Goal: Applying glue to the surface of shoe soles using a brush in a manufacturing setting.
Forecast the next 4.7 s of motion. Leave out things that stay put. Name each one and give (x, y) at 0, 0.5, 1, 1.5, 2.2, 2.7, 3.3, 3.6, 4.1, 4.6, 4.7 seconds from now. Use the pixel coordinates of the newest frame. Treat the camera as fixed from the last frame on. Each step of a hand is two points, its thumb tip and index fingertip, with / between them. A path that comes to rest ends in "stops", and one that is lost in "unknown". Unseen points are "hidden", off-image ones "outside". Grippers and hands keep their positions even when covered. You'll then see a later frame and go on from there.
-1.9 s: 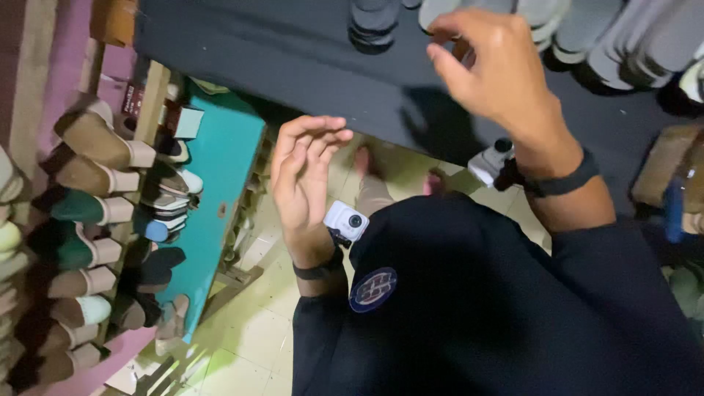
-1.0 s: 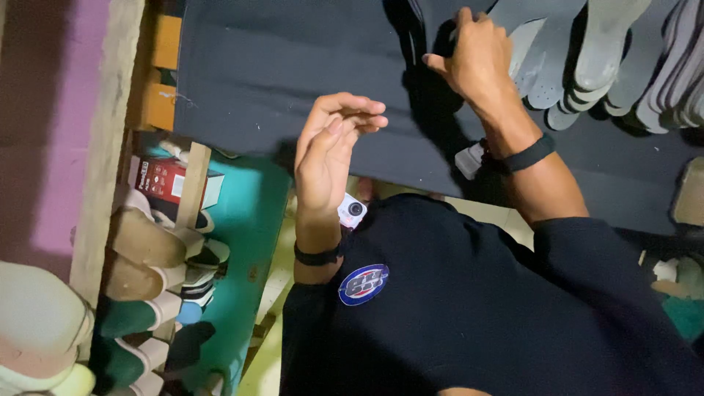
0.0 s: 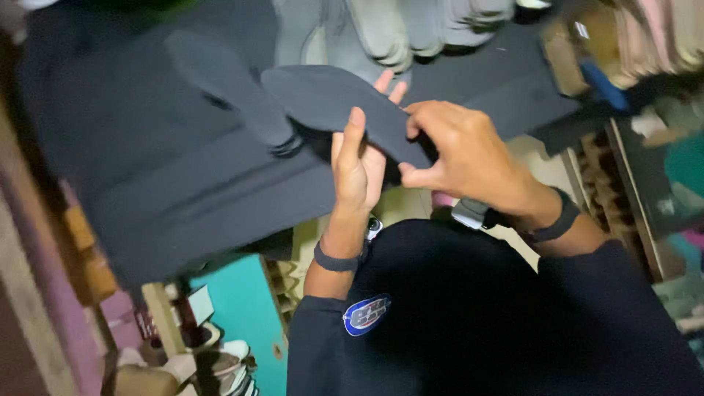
dark gray shoe insole: (343, 108) outside (671, 85) outside outside outside outside outside outside outside outside
blue-handled glue brush: (595, 78) (595, 78) (647, 62) (682, 69) (688, 72) outside (680, 128) (687, 151) (654, 136) outside (675, 121)
left hand: (352, 109)/(366, 74) (528, 91)/(546, 70) (494, 107)/(546, 94) (504, 75)/(574, 71) (548, 61)/(626, 56) (550, 64)/(626, 55) (582, 64)/(641, 50) (572, 71)/(641, 57) (551, 77)/(612, 66) (560, 82)/(623, 94) (558, 77)/(614, 76)
right hand: (404, 164)/(414, 129) (615, 133)/(636, 92) (677, 68)/(698, 49) outside outside outside outside outside (697, 166)/outside outside outside

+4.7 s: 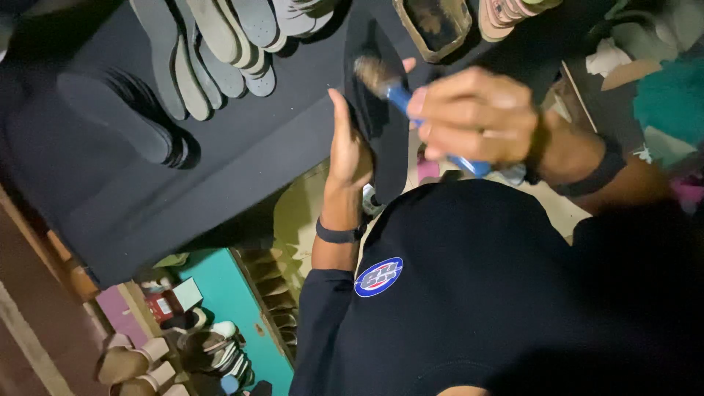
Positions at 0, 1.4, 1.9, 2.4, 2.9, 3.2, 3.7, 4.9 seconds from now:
dark gray shoe insole: (378, 103) (384, 104) (375, 99) (376, 103) (380, 103) (371, 99) (374, 100) (370, 90)
blue-handled glue brush: (418, 112) (465, 75) (456, 108) (439, 145) (436, 107) (447, 145) (442, 163) (425, 166)
left hand: (326, 92)/(394, 67) (329, 95)/(397, 65) (317, 91)/(391, 67) (319, 87)/(389, 56) (325, 91)/(395, 74) (309, 87)/(380, 52) (314, 90)/(381, 54) (313, 81)/(377, 48)
right hand: (418, 149)/(427, 129) (468, 105)/(475, 86) (459, 124)/(462, 111) (436, 161)/(441, 146) (431, 140)/(442, 123) (443, 156)/(448, 145) (440, 172)/(444, 158) (429, 192)/(433, 176)

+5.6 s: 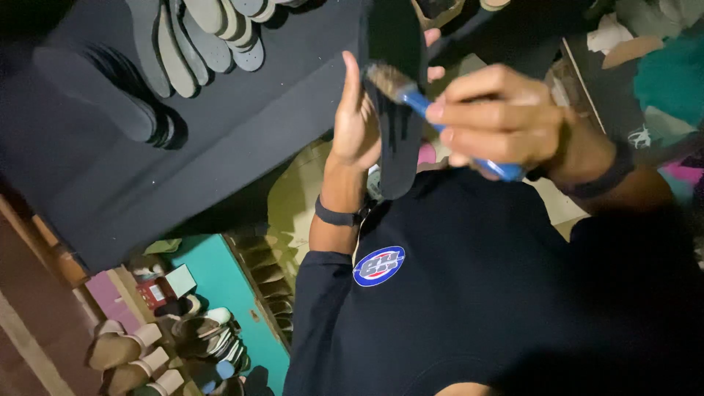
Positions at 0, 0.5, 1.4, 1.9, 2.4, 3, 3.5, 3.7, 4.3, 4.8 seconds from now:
dark gray shoe insole: (395, 84) (398, 85) (382, 72) (389, 55) (391, 57) (379, 55) (373, 58) (365, 56) (371, 58) (369, 60)
blue-handled glue brush: (440, 118) (467, 93) (447, 109) (443, 113) (449, 108) (436, 119) (471, 92) (432, 145) (450, 159) (440, 155)
left hand: (342, 55)/(409, 32) (346, 60)/(411, 31) (316, 51)/(396, 15) (341, 47)/(408, 20) (347, 58)/(412, 33) (335, 50)/(404, 17) (325, 54)/(385, 9) (315, 51)/(386, 25) (322, 52)/(391, 4) (320, 58)/(385, 10)
right hand: (439, 152)/(449, 137) (466, 133)/(478, 107) (445, 141)/(460, 122) (437, 153)/(455, 138) (452, 151)/(465, 130) (440, 162)/(451, 142) (477, 139)/(485, 108) (437, 180)/(447, 162) (451, 182)/(459, 164) (444, 187)/(447, 163)

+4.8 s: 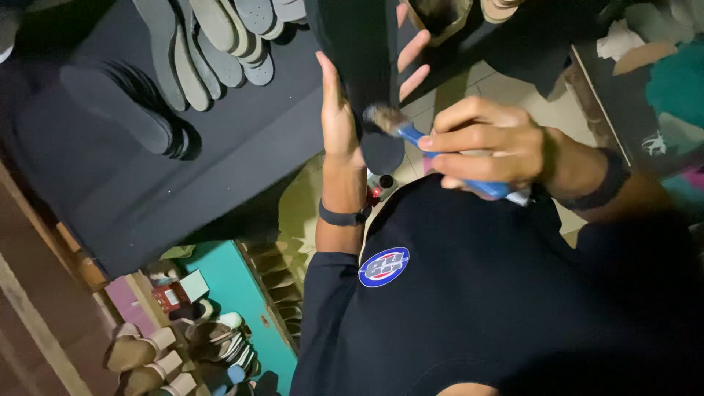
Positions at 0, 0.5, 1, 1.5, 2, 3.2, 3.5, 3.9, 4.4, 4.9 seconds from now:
dark gray shoe insole: (363, 57) (355, 58) (359, 60) (360, 50) (348, 50) (351, 60) (345, 59) stops
blue-handled glue brush: (433, 150) (427, 145) (423, 165) (416, 134) (432, 139) (449, 155) (448, 157) (432, 163) (428, 172) (441, 155)
left hand: (314, 56)/(378, 7) (307, 56)/(366, 7) (302, 49)/(374, 11) (298, 36)/(380, 14) (283, 34)/(352, 11) (282, 42)/(354, 18) (278, 41)/(351, 23) (277, 45)/(348, 19) (282, 51)/(351, 29) (283, 60)/(350, 21)
right hand: (438, 182)/(440, 157) (431, 175)/(434, 155) (426, 196)/(434, 178) (425, 174)/(431, 149) (442, 174)/(445, 149) (450, 180)/(458, 156) (451, 179)/(458, 156) (442, 189)/(446, 166) (435, 194)/(440, 171) (452, 171)/(445, 151)

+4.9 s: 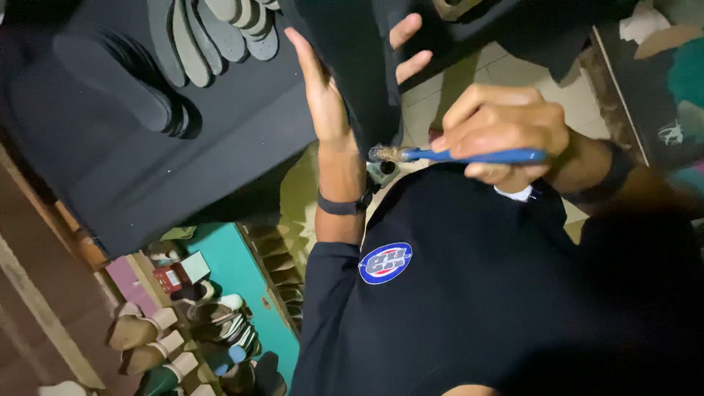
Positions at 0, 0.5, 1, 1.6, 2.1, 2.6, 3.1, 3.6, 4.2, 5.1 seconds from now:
dark gray shoe insole: (356, 49) (376, 60) (387, 67) (394, 69) (399, 68) (407, 72) (421, 74) stops
blue-handled glue brush: (454, 155) (495, 85) (517, 100) (531, 75) (536, 86) (555, 72) (550, 50) (540, 61) (541, 23) (561, 17)
left hand: (289, 44)/(362, 2) (313, 48)/(397, 1) (326, 57)/(405, 12) (343, 68)/(414, 27) (347, 63)/(416, 22) (360, 67)/(438, 47) (384, 72)/(449, 58) (386, 75)/(443, 67) stops
right hand: (466, 173)/(460, 150) (485, 138)/(497, 102) (498, 125)/(502, 104) (498, 115)/(516, 88) (496, 119)/(513, 93) (514, 105)/(528, 82) (511, 92)/(524, 60) (503, 95)/(511, 67) (502, 56)/(516, 25) (539, 36)/(551, 8)

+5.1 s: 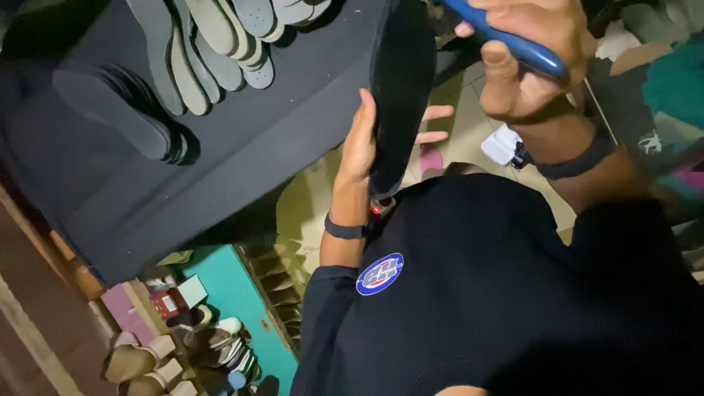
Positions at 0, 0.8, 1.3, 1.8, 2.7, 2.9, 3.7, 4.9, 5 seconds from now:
dark gray shoe insole: (401, 86) (350, 72) (328, 68) (349, 81) (563, 68) (595, 53) (672, 114) outside outside
blue-handled glue brush: (484, 24) outside outside outside outside outside hidden hidden hidden
left hand: (360, 89)/(418, 75) (304, 75)/(372, 59) (276, 59)/(342, 32) (302, 62)/(375, 52) (540, 25)/(578, 49) (578, 7)/(614, 39) (669, 62)/(685, 84) outside outside
right hand: (490, 43)/(498, 16) outside unknown

